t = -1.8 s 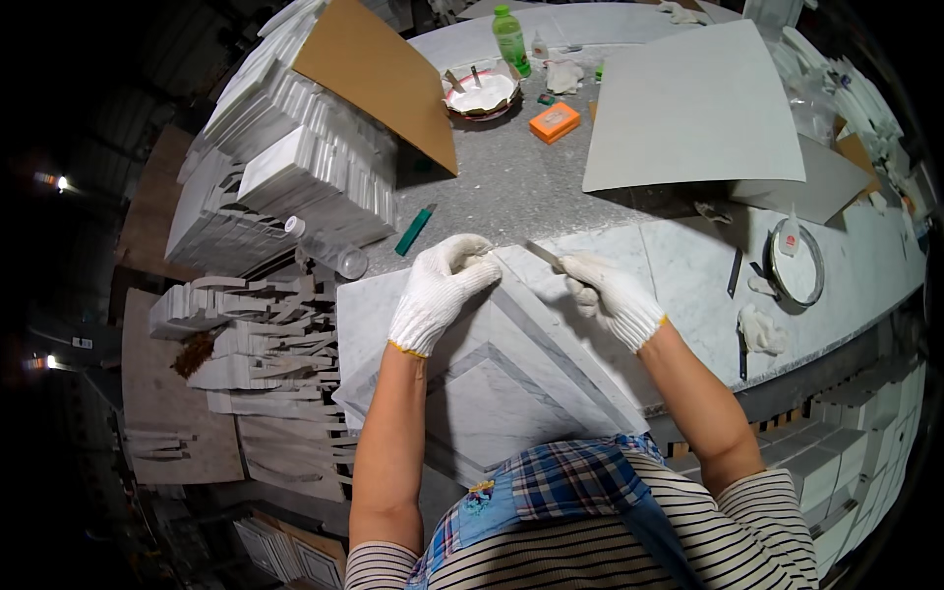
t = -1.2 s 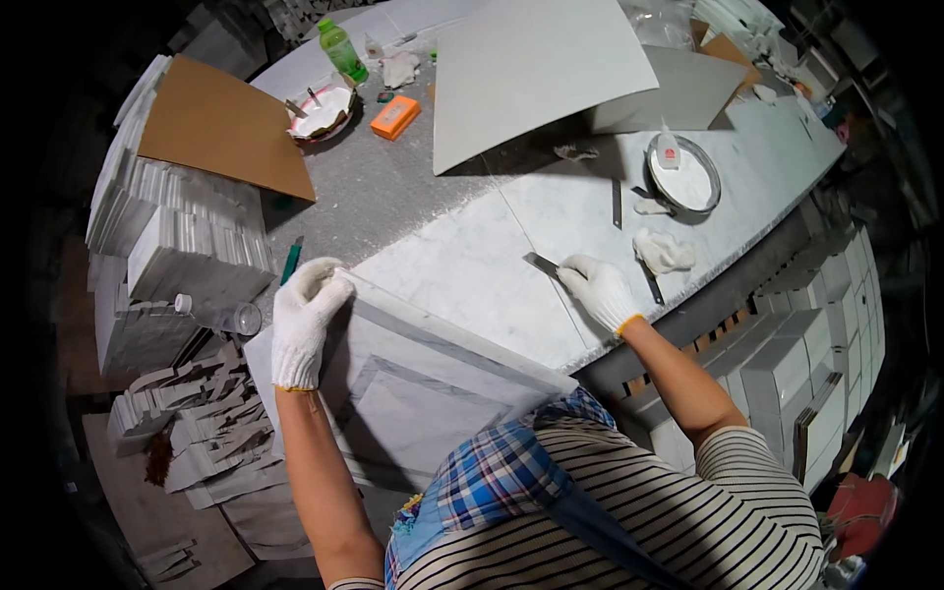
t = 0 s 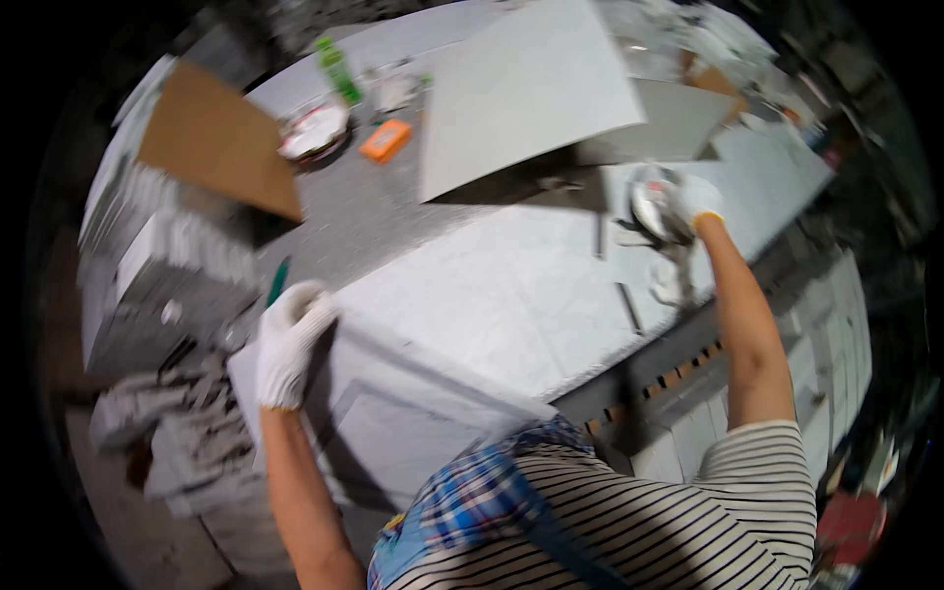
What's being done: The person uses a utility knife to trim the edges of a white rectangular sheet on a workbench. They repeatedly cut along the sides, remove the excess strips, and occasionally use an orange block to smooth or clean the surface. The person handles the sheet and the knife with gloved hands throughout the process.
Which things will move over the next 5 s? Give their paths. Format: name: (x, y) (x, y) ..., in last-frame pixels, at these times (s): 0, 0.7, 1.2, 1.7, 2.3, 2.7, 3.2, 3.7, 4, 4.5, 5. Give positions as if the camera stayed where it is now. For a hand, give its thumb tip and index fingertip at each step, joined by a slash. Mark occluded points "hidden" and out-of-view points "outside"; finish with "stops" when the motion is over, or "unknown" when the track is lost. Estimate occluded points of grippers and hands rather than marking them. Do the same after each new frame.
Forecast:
white marble tile with gray inlay border: (401, 416) (371, 428) (370, 427) (367, 426) (367, 427) (368, 426) (368, 426) (367, 427) (395, 420) stops
small white glue bottle with red label: (656, 192) (544, 218) (417, 256) (382, 270) (379, 272) (379, 271) (377, 272) (418, 237) (571, 211) (663, 185) (664, 188)
left hand: (330, 307)/(324, 293) (347, 310)/(336, 292) (352, 309)/(343, 292) (353, 301)/(343, 286) (353, 303)/(344, 287) (355, 303)/(342, 284) (354, 303)/(341, 284) (355, 302)/(340, 285) (338, 313)/(328, 294) (331, 303)/(328, 290) (339, 308)/(330, 291)
right hand: (661, 186)/(672, 182) (636, 191)/(643, 188) (427, 268)/(425, 246) (386, 271)/(393, 257) (383, 271)/(390, 259) (379, 271)/(388, 259) (377, 272)/(387, 259) (419, 236)/(425, 226) (572, 219)/(582, 207) (661, 187)/(670, 184) (677, 226)/(690, 230)

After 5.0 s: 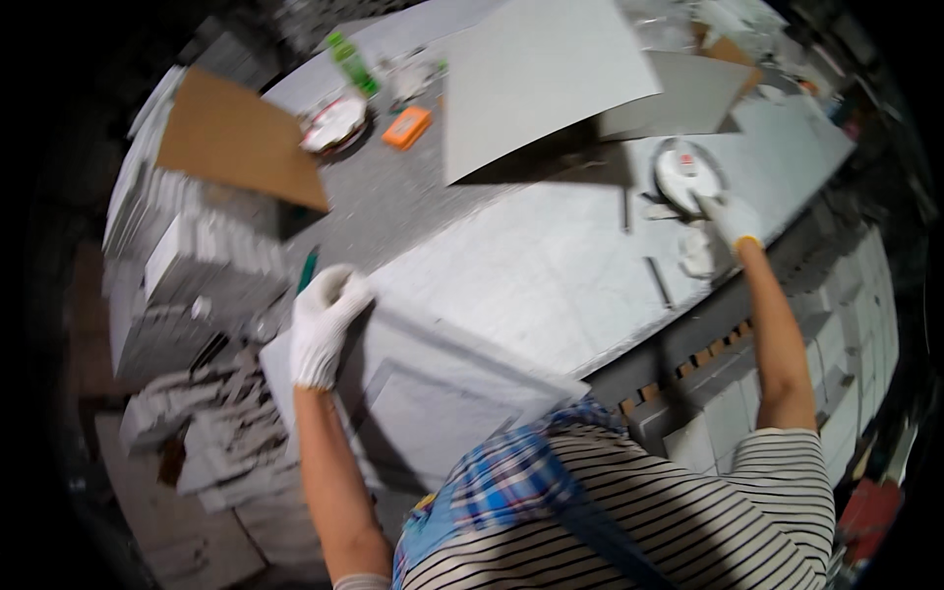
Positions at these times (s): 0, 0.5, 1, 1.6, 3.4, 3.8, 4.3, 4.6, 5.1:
white marble tile with gray inlay border: (428, 401) (427, 402) (426, 398) (427, 396) (401, 397) (399, 396) (395, 400) stops
metal utility knife blade: (705, 205) (699, 199) (695, 198) (692, 202) (385, 270) (388, 264) (434, 264) (445, 278) (451, 261)
right hand: (701, 197)/(714, 201) (706, 192)/(703, 203) (707, 199)/(705, 200) (703, 200)/(698, 202) (415, 270)/(414, 257) (418, 267)/(415, 250) (462, 261)/(455, 249) (472, 270)/(465, 269) (484, 260)/(479, 264)

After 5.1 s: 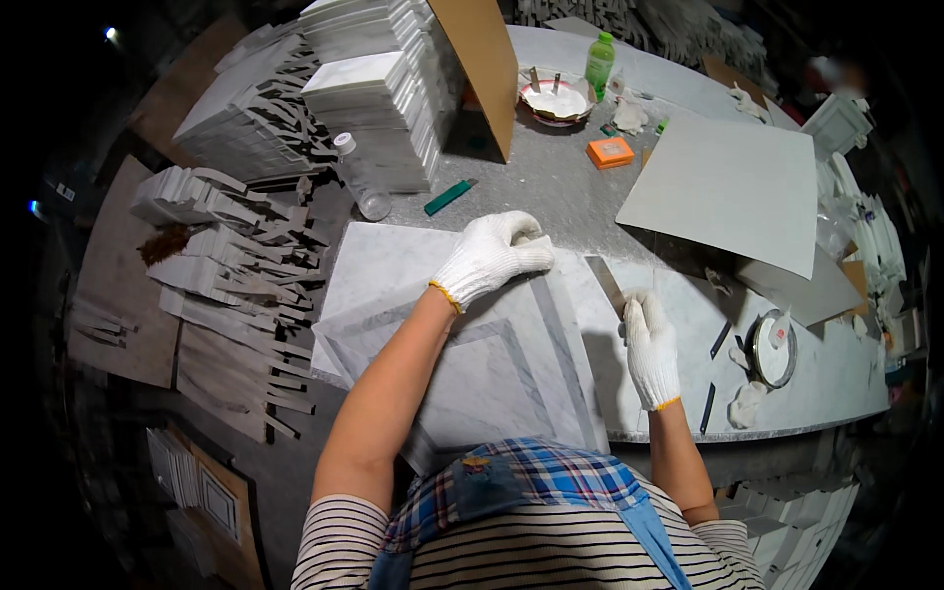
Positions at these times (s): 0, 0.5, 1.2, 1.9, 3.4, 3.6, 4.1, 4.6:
metal utility knife blade: (608, 285) (602, 270) (547, 245) (544, 245) (526, 243) (531, 244) (563, 247) (548, 230)
left hand: (545, 260)/(531, 237) (549, 263)/(507, 259) (549, 280)/(523, 257) (552, 283)/(518, 245) (528, 286)/(509, 225) (531, 290)/(510, 226) (528, 291)/(509, 229) (530, 291)/(512, 242)
right hand: (630, 303)/(619, 303) (625, 287)/(614, 283) (603, 245)/(590, 229) (598, 238)/(570, 225) (552, 239)/(538, 239) (557, 237)/(543, 238) (583, 223)/(571, 227) (560, 233)/(551, 243)

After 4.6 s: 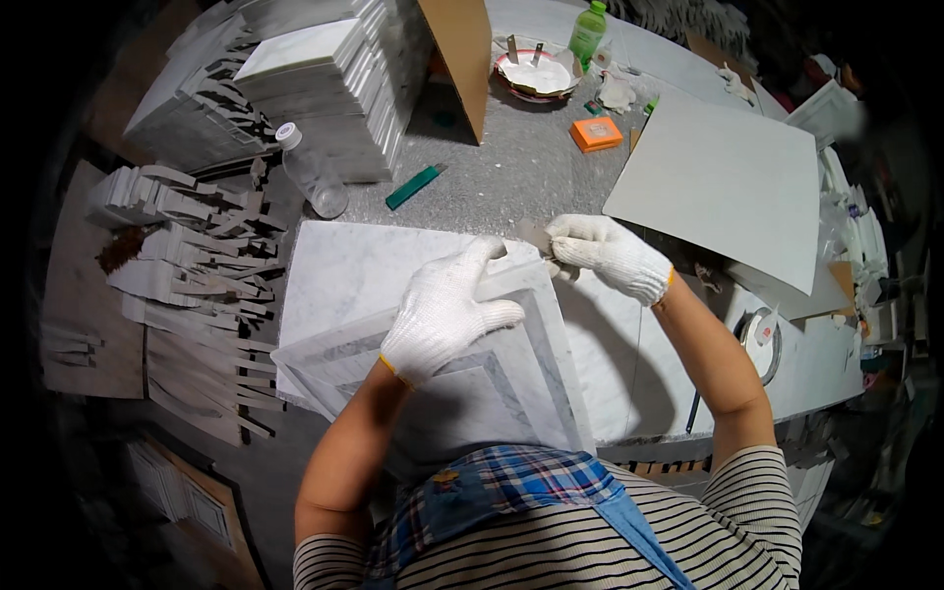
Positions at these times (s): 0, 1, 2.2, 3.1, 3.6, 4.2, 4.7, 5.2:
white marble tile with gray inlay border: (454, 376) (474, 389) stops
metal utility knife blade: (537, 237) (536, 266) (527, 263) (534, 254) (539, 254) (527, 258) (519, 255) (536, 262)
left hand: (518, 315)/(493, 252) (507, 312)/(486, 272) (498, 310)/(480, 272) (501, 310)/(483, 276) (503, 311)/(485, 269) (506, 314)/(498, 232) (507, 312)/(495, 221) (506, 315)/(486, 270)
right hand: (552, 244)/(539, 251) (554, 303)/(555, 286) (538, 306)/(544, 285) (543, 285)/(543, 275) (574, 286)/(567, 264) (581, 262)/(575, 251) (571, 258)/(566, 250) (550, 303)/(557, 284)

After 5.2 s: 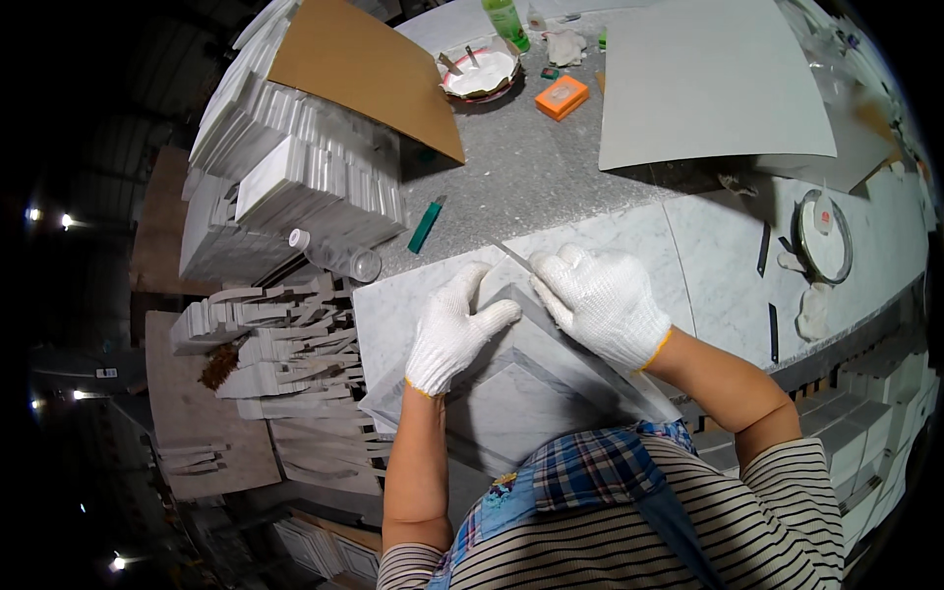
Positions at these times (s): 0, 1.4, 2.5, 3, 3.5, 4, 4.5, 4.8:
metal utility knife blade: (515, 257) (516, 261) (505, 253) (536, 240) (512, 240) (576, 205) (580, 231) (558, 218)
left hand: (517, 311)/(493, 277) (509, 310)/(489, 282) (508, 309)/(490, 281) (509, 311)/(491, 284) (517, 308)/(499, 280) (526, 248)/(508, 278) (522, 263)/(500, 270) (532, 258)/(503, 278)
right hand: (543, 288)/(545, 268) (547, 303)/(542, 277) (525, 260)/(516, 273) (554, 257)/(557, 275) (546, 244)/(543, 238) (591, 228)/(586, 226) (597, 247)/(587, 245) (582, 239)/(576, 230)

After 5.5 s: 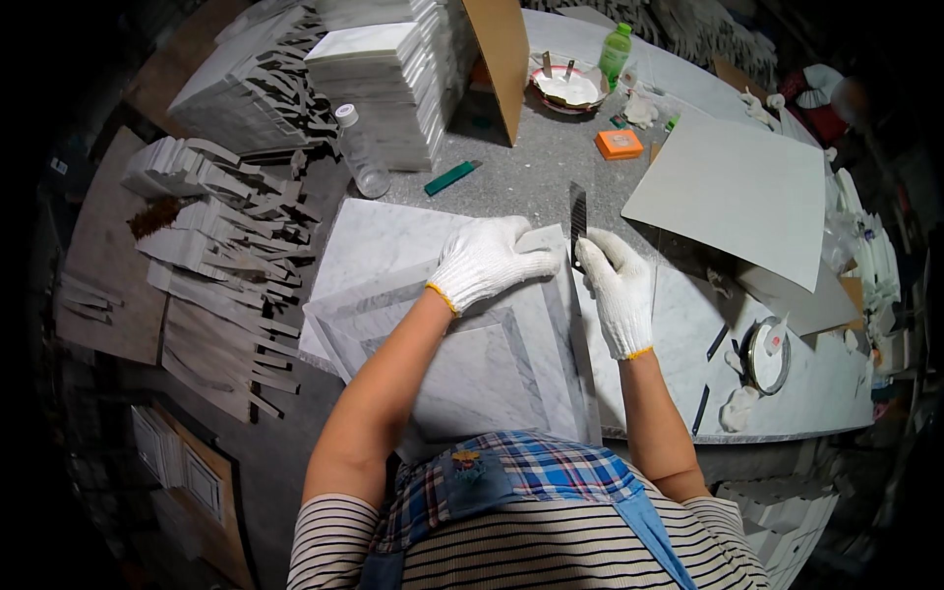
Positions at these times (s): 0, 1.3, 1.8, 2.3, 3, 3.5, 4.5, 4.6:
white marble tile with gray inlay border: (465, 351) (461, 352) (461, 351) (464, 350) (492, 338) (506, 335) (501, 341) (501, 342)
metal utility knife blade: (578, 218) (571, 204) (580, 223) (576, 211) (555, 223) (528, 209) (542, 268) (548, 260)
left hand: (555, 262)/(520, 252) (547, 276)/(524, 246) (544, 277)/(523, 248) (542, 279)/(525, 243) (534, 284)/(512, 247) (525, 286)/(504, 253) stops
right hand: (583, 246)/(578, 238) (567, 229)/(572, 231) (573, 238)/(572, 244) (568, 233)/(570, 241) (566, 241)/(553, 242) (544, 226)/(531, 221) (564, 272)/(548, 275) (568, 270)/(551, 274)

